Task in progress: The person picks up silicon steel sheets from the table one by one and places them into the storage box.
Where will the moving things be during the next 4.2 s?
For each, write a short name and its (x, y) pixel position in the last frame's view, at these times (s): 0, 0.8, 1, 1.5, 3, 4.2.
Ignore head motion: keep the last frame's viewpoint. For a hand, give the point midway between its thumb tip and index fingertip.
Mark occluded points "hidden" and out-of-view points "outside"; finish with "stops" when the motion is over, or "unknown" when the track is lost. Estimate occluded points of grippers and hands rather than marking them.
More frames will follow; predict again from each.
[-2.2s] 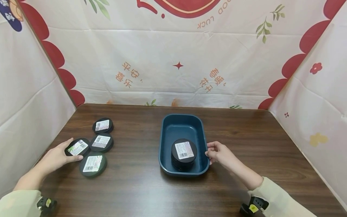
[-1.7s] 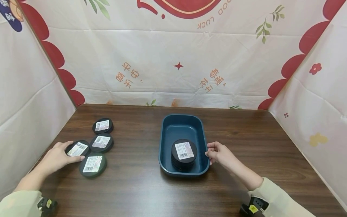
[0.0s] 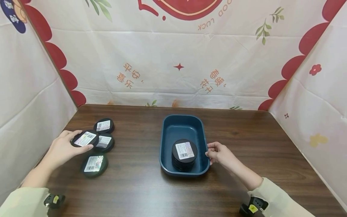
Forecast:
black round disc with white label: (85, 139) (109, 130) (119, 127) (135, 124) (175, 124) (181, 133)
left hand: (92, 138) (115, 130) (125, 128) (143, 125) (181, 125) (185, 132)

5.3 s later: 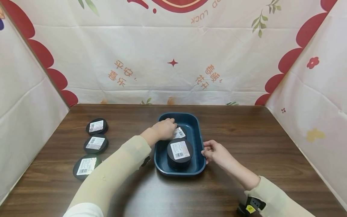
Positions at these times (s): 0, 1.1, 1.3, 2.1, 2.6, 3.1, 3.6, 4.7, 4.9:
left hand: (180, 131) (179, 123) unknown

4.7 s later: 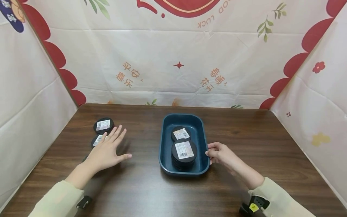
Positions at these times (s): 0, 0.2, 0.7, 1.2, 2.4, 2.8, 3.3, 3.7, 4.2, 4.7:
greenish-black round disc with white label: (95, 161) (95, 161) (95, 161) (95, 161) (94, 167) (95, 169) (97, 170) (99, 168) (104, 162) (113, 157)

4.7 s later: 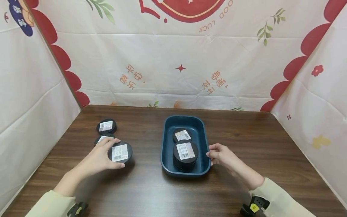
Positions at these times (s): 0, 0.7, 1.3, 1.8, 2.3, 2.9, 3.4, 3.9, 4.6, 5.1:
greenish-black round disc with white label: (120, 153) (139, 142) (156, 136) (165, 131) (174, 129) (179, 127) (181, 128) (183, 131) stops
left hand: (128, 153) (148, 143) (164, 137) (172, 132) (181, 129) (185, 127) (187, 127) (188, 131) stops

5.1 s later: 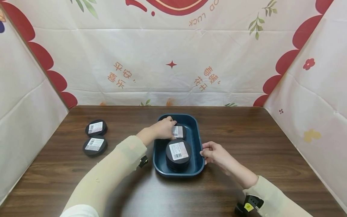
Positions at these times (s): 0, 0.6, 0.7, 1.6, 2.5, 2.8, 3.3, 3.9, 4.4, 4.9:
left hand: (183, 130) (184, 127) (183, 126) (173, 125) unknown

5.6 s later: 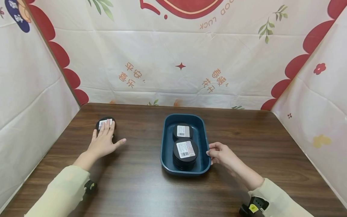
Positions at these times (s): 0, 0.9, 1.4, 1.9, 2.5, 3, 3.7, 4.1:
black round disc with white label: hidden (107, 139) (105, 140) (106, 142) (105, 141) (107, 140) (113, 137) (120, 136)
left hand: (124, 130) (112, 136) (110, 140) (111, 143) (111, 142) (113, 140) (119, 137) (125, 136)

